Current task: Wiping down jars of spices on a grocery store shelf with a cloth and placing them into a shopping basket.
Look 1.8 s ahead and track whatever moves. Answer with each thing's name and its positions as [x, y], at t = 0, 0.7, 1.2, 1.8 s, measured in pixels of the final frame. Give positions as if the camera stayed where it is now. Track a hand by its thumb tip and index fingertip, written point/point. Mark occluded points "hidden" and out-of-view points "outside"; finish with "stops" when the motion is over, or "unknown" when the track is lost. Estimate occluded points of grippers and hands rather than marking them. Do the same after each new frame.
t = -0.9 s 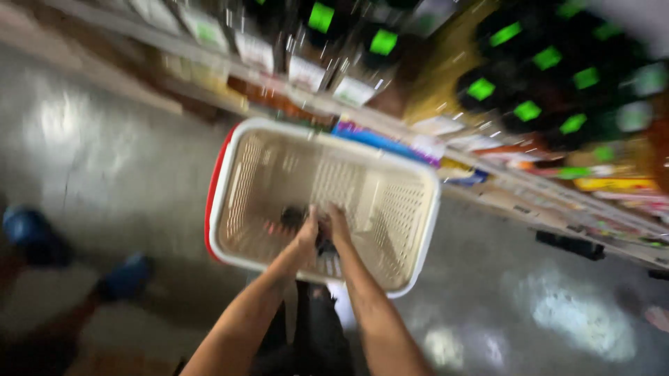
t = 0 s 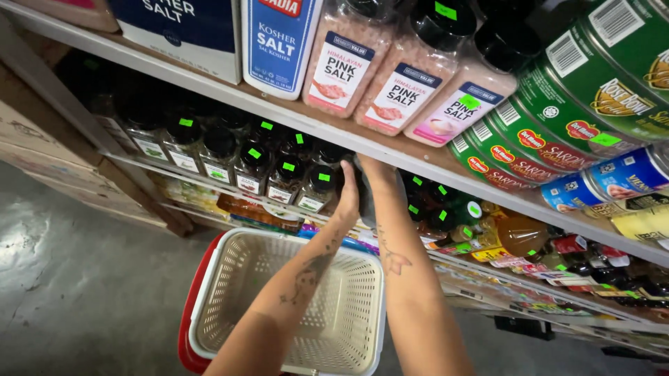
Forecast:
gray cloth: [367, 207] [364, 346] [356, 291] [404, 279]
black-lidded jar of green herbs: [360, 178] [353, 300] [345, 254] [353, 282]
left hand: [344, 163]/[362, 158] [347, 317]/[338, 263] [331, 258]/[345, 254] [359, 284]/[347, 252]
right hand: [355, 128]/[363, 114] [362, 319]/[383, 280] [344, 307]/[360, 275] [418, 276]/[410, 260]

